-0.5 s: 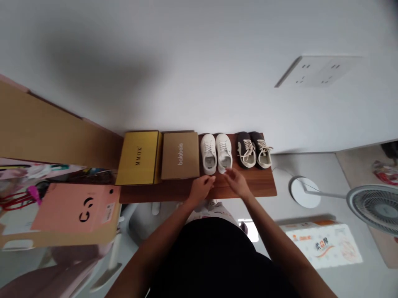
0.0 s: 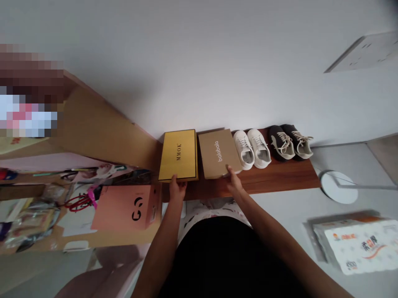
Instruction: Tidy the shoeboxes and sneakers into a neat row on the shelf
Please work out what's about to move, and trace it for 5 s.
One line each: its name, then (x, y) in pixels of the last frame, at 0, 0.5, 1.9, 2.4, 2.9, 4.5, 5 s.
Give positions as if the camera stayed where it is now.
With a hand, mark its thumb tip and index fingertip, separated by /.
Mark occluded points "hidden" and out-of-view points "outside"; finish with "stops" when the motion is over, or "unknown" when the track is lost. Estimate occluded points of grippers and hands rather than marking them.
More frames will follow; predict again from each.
yellow MMOK shoebox: (178, 155) (178, 155) (186, 152) (186, 152) (186, 152) (182, 156) (182, 157)
black sneaker with cream laces: (281, 142) (281, 142) (281, 142) (284, 137) (291, 140) (275, 143) (275, 143)
black sneaker with cream laces: (298, 142) (298, 142) (298, 142) (300, 139) (302, 136) (289, 139) (289, 139)
left hand: (175, 174)/(174, 176) (180, 187)/(185, 183) (248, 161)/(240, 154) (292, 151)/(293, 152) (293, 158)/(287, 155) (169, 159)/(171, 160) (164, 159)/(176, 163)
right hand: (229, 165)/(227, 167) (213, 179)/(208, 175) (275, 159)/(273, 162) unknown

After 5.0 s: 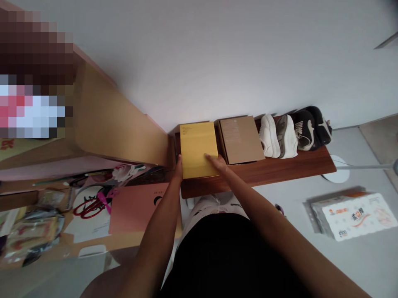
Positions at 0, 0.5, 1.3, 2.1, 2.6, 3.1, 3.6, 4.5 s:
left hand: (180, 154)/(192, 157) (180, 163)/(180, 160) (192, 166)/(186, 159) unknown

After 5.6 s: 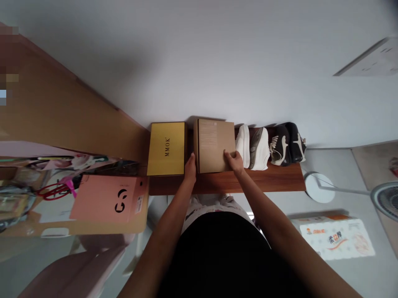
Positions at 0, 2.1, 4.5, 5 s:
right hand: (225, 152)/(228, 153) (229, 165)/(234, 153) (256, 164)/(258, 164) (258, 163)/(261, 163)

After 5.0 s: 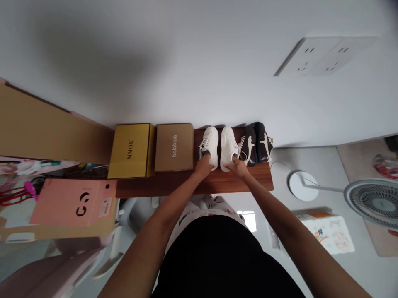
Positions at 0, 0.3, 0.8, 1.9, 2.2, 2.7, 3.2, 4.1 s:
left hand: (213, 167)/(211, 161) (213, 165)/(213, 159) (214, 161)/(214, 159) (248, 167)/(245, 161) (252, 165)/(250, 161) (250, 160)/(249, 159) (250, 158)/(249, 158) (129, 173)/(132, 175)

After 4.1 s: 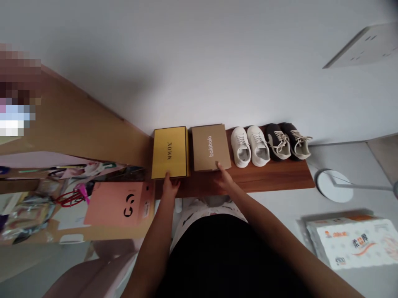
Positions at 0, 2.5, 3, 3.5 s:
yellow MMOK shoebox: (170, 152) (179, 150) stops
left hand: (169, 173)/(172, 176) (242, 160)/(235, 153) (287, 154)/(288, 154) unknown
right hand: (218, 165)/(215, 168) (273, 163)/(271, 164) (305, 146)/(300, 151) (308, 151)/(304, 153)

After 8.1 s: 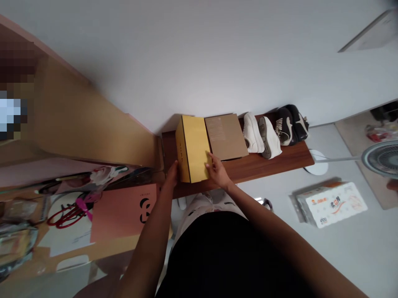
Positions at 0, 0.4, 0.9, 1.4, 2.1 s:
yellow MMOK shoebox: (193, 148) (184, 147) stops
right hand: (206, 165)/(208, 153) (205, 162)/(206, 156) (196, 162)/(198, 158) (196, 160)/(198, 157) (207, 160)/(209, 153)

